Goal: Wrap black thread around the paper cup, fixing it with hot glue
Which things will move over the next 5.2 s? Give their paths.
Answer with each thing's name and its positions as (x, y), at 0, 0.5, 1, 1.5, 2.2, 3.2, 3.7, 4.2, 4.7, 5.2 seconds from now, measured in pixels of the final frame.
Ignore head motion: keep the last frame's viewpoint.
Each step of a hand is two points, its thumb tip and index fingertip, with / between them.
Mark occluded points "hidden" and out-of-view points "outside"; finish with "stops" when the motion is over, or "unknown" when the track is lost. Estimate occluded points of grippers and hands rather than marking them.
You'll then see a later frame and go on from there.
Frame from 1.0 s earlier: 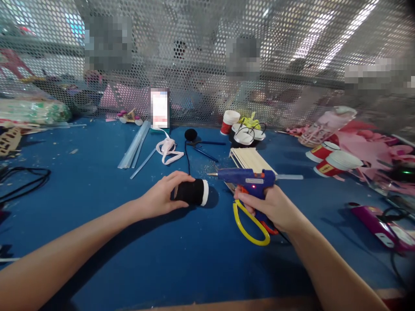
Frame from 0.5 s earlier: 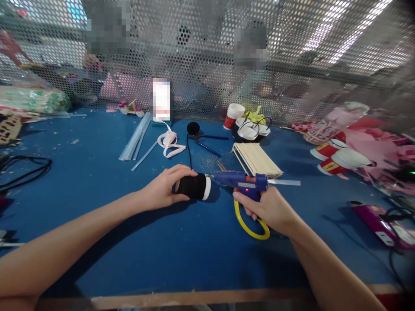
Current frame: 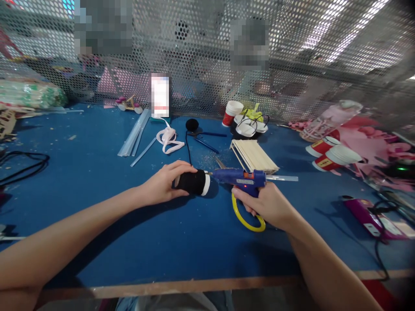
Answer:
blue hot glue gun: (243, 179) (242, 180) (243, 184) (243, 191) (242, 192) (242, 184) (242, 183) (244, 186) stops
right hand: (232, 189)/(238, 195) (232, 191)/(241, 199) (235, 195)/(236, 201) (248, 204)/(232, 204) (252, 205)/(233, 202) (237, 190)/(235, 193) (238, 193)/(235, 193) (255, 199)/(235, 197) (247, 202)/(239, 197) (242, 199)/(235, 197)

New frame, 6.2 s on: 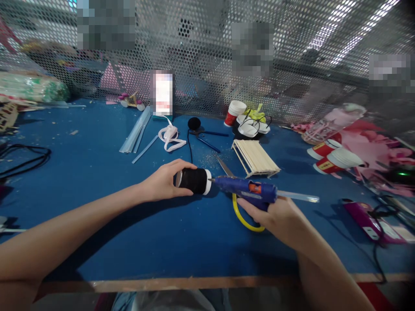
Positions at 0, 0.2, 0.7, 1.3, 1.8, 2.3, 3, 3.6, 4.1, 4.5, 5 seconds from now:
paper cup wrapped in black thread: (195, 181) (195, 179) (196, 178) (204, 193) (202, 191) (203, 197) (206, 194) (205, 190) (204, 187) (203, 183) (200, 177)
blue hot glue gun: (248, 188) (259, 173) (257, 150) (265, 159) stops
black thread strand: (190, 149) (190, 149) (190, 149) (197, 160) (221, 171) (221, 172) (214, 167) (212, 162) (212, 161) (210, 158) (209, 157)
left hand: (192, 193)/(197, 169) (192, 191)/(197, 168) (193, 191)/(198, 166) (194, 203)/(207, 187) (198, 201)/(201, 176) (198, 212)/(205, 182) (198, 211)/(209, 181) (198, 207)/(207, 177) (198, 207)/(205, 174) (197, 200)/(203, 172) (196, 197)/(201, 166)
right hand: (246, 202)/(239, 202) (247, 186)/(247, 187) (258, 152)/(266, 157) (201, 168)/(194, 175) (225, 151)/(227, 157) (221, 152)/(225, 161) (213, 162)/(216, 169) (210, 164)/(214, 171) (208, 166)/(213, 172) (212, 159)/(216, 170) (214, 178)/(214, 183)

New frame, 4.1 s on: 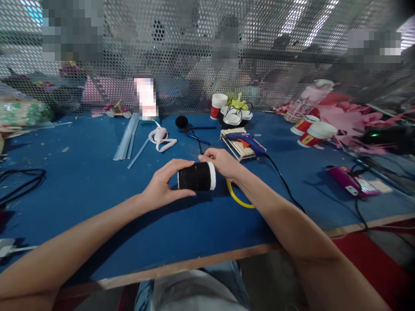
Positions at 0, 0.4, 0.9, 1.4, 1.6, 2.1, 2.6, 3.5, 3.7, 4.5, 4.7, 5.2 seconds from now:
paper cup wrapped in black thread: (196, 176) (195, 173) (192, 169) (192, 172) (194, 176) (197, 184) (194, 179) (190, 174) (189, 173) stops
blue hot glue gun: (248, 142) (248, 142) (248, 142) (248, 142) (248, 142) (248, 142) (246, 138) (235, 148) (231, 159) (233, 164) (235, 166) (236, 168)
black thread strand: (202, 153) (200, 150) (198, 149) (187, 145) stops
left hand: (194, 195)/(195, 164) (193, 190)/(194, 163) (192, 187)/(192, 159) (192, 185)/(192, 161) (194, 189)/(196, 165) (194, 195)/(199, 166) (191, 191)/(196, 169) (187, 185)/(193, 164) (185, 183)/(193, 164) stops
right hand: (198, 157)/(204, 162) (201, 151)/(207, 160) (205, 167)/(206, 172) (216, 157)/(209, 156) (212, 158)/(201, 158) (197, 148)/(184, 158) (252, 138)/(248, 136) (230, 157)/(230, 162) (224, 169)/(228, 176) (225, 175)/(229, 180) (227, 178)/(228, 179) (230, 179)/(235, 186)

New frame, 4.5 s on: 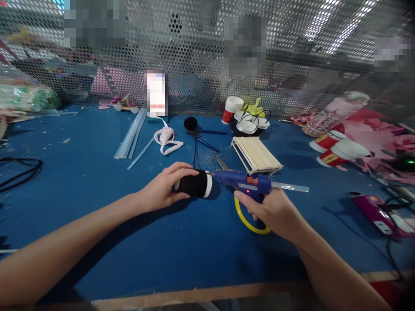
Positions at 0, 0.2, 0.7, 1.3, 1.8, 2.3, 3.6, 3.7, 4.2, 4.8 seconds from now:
blue hot glue gun: (246, 182) (247, 184) (249, 187) (248, 194) (247, 194) (246, 197) (247, 187) (248, 188) (246, 185) (248, 198)
right hand: (235, 194)/(239, 199) (237, 196)/(238, 197) (242, 200)/(245, 208) (241, 207)/(241, 207) (241, 207)/(241, 199) (240, 207)/(241, 205) (255, 200)/(236, 202) (252, 201)/(237, 202) (246, 197)/(237, 197) (241, 210)/(242, 210)

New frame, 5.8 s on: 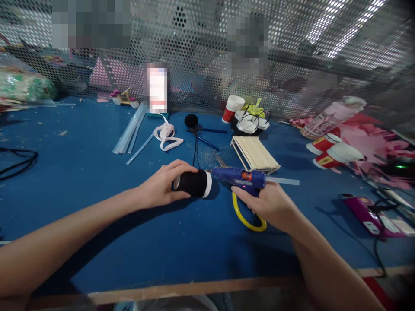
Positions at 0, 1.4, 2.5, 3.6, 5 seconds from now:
paper cup wrapped in black thread: hidden (193, 179) (194, 179) (198, 192) (202, 195)
blue hot glue gun: (243, 178) (245, 197) (267, 140) (261, 155) (261, 155)
black thread strand: (195, 150) (195, 150) (195, 150) (208, 169) (215, 166)
right hand: (235, 188)/(238, 192) (239, 210)/(242, 210) (263, 143)/(266, 154) (207, 164)/(206, 166) (211, 166)/(212, 172)

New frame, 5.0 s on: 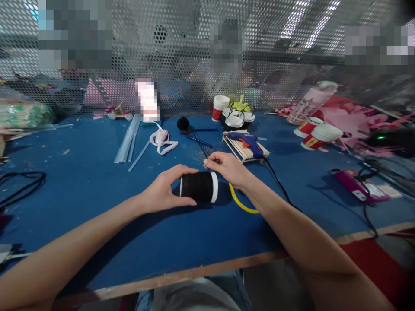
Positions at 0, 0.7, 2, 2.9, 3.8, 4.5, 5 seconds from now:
paper cup wrapped in black thread: (199, 187) (200, 186) (196, 186) (193, 185) (190, 178) stops
blue hot glue gun: (249, 143) (249, 143) (249, 143) (246, 139) (240, 165) (237, 169) (238, 172)
black thread strand: (207, 160) (201, 161) (183, 148) stops
left hand: (196, 203)/(198, 172) (196, 202)/(199, 174) (195, 200)/(196, 165) (188, 196)/(198, 173) (186, 189)/(194, 167) stops
right hand: (204, 161)/(207, 166) (204, 164)/(206, 168) (192, 141)/(185, 159) (249, 146)/(253, 144) (229, 178)/(234, 182) (227, 179)/(239, 188) (233, 188)/(230, 186)

